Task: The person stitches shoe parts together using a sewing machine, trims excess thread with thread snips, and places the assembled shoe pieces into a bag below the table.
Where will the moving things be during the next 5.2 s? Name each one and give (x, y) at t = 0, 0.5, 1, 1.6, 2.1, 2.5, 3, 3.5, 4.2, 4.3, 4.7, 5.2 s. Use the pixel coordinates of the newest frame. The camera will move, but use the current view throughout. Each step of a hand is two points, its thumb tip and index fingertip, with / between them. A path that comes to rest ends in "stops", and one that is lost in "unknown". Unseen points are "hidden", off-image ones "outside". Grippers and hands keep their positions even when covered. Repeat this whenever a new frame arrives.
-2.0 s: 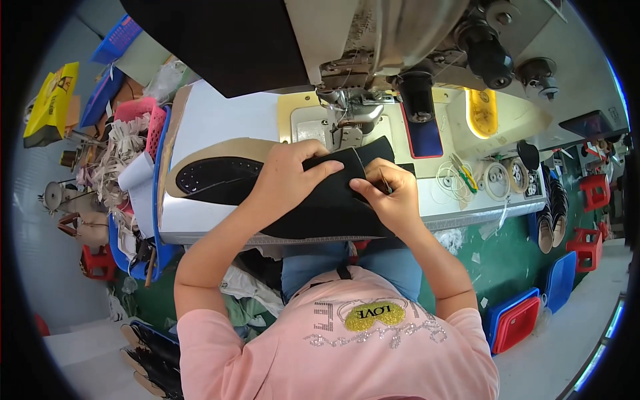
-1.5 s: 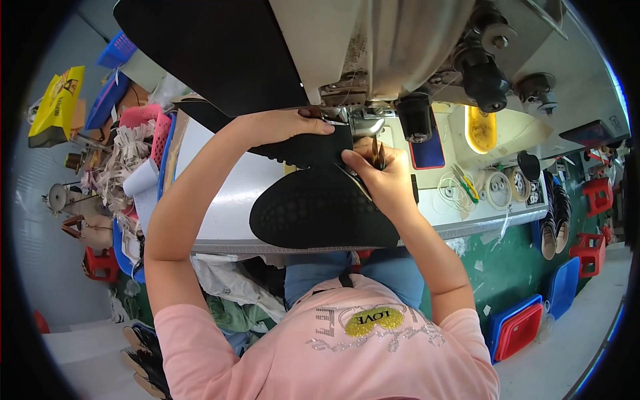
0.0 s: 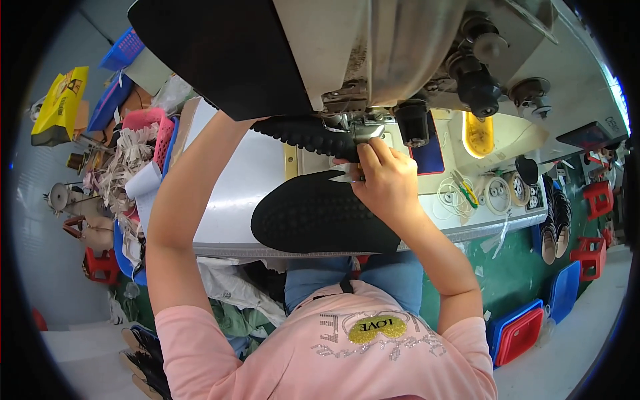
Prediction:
black studded shoe piece with beige lining: (300, 135) (299, 138) (219, 306) hidden hidden hidden hidden hidden hidden hidden hidden hidden
black studded shoe piece with beige lining: (325, 213) (325, 213) (325, 213) (350, 210) (345, 231) (328, 212) (302, 209) (313, 215) (299, 154) (299, 154) (297, 147) (300, 147)
metal thread snips: (349, 174) (410, 225) (416, 236) (412, 240) (370, 278) (398, 207) (380, 232) (386, 207) (377, 165) (378, 165) (366, 213) (348, 187)
left hand: (335, 130)/(326, 125) (325, 115)/(312, 111) (193, 290)/(215, 293) (345, 223)/(343, 211) (357, 195)/(356, 177) (328, 232)/(321, 220) (352, 220)/(344, 215) (337, 187)/(326, 181) (336, 141)/(320, 121) (335, 141)/(321, 119) (331, 144)/(331, 110) (331, 130)/(330, 108)
right hand: (360, 166)/(364, 159) (396, 227)/(407, 225) (400, 240)/(409, 227) (391, 241)/(395, 236) (370, 279)/(370, 276) (378, 216)/(364, 213) (363, 241)/(370, 232) (359, 202)/(372, 204) (343, 160)/(347, 173) (345, 158)/(349, 171) (353, 190)/(362, 169) (359, 180)/(363, 161)

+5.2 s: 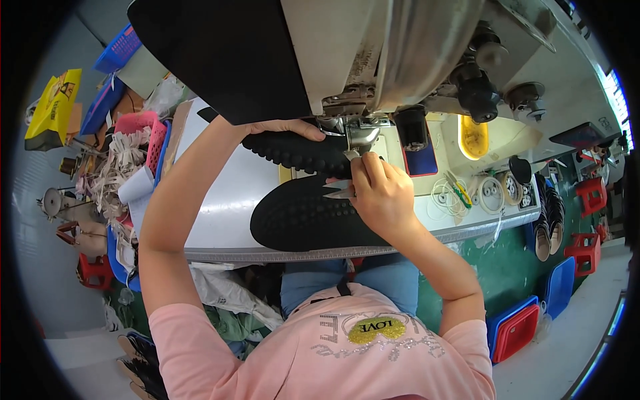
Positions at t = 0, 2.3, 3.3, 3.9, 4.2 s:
black studded shoe piece with beige lining: (320, 215) (341, 220) (299, 216) (297, 171) (295, 156)
metal thread snips: (343, 190) (401, 241) (376, 225) (379, 173) (376, 159)
left hand: (326, 133)/(324, 111) (360, 195)/(344, 181) (347, 213)/(334, 210) (331, 153)/(316, 145) (338, 141)/(322, 131)
right hand: (354, 183)/(358, 164) (390, 252)/(392, 247) (355, 227)/(367, 223) (343, 174)/(345, 180) (338, 158)/(339, 166)

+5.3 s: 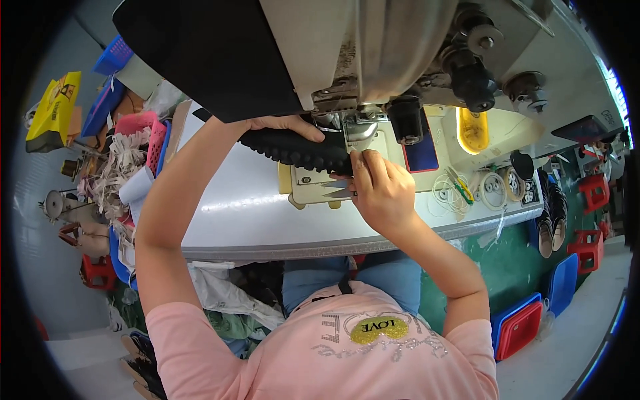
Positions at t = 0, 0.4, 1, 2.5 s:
black studded shoe piece with beige lining: (294, 149) (290, 133) (306, 150) hidden
metal thread snips: (343, 189) (338, 169) (375, 193) (384, 207)
left hand: (327, 145)/(331, 123) (325, 126)/(323, 106) (320, 127)/(313, 125) (261, 313)/(260, 309)
right hand: (355, 177)/(356, 153) (349, 164)/(354, 151) (367, 195)/(371, 188) (376, 202)/(378, 201)

